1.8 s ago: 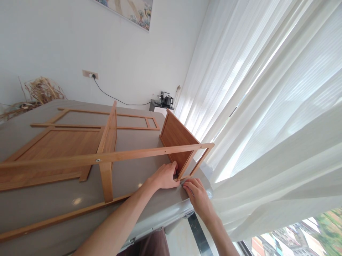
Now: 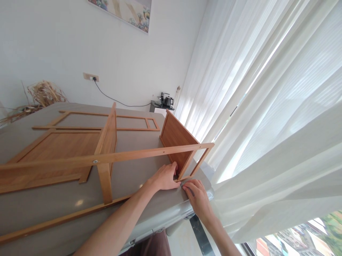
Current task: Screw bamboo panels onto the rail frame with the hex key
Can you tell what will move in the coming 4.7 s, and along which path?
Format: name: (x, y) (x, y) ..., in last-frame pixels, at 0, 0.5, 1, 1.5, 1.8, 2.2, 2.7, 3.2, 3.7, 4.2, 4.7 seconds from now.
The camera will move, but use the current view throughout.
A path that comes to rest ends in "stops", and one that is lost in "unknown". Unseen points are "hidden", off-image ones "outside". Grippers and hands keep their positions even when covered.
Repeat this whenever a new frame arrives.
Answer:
small metal hex key: (183, 185) (183, 185) (183, 185) (182, 185) (184, 186) (190, 192) (183, 183) (184, 185) (187, 188) (192, 191) (191, 189)

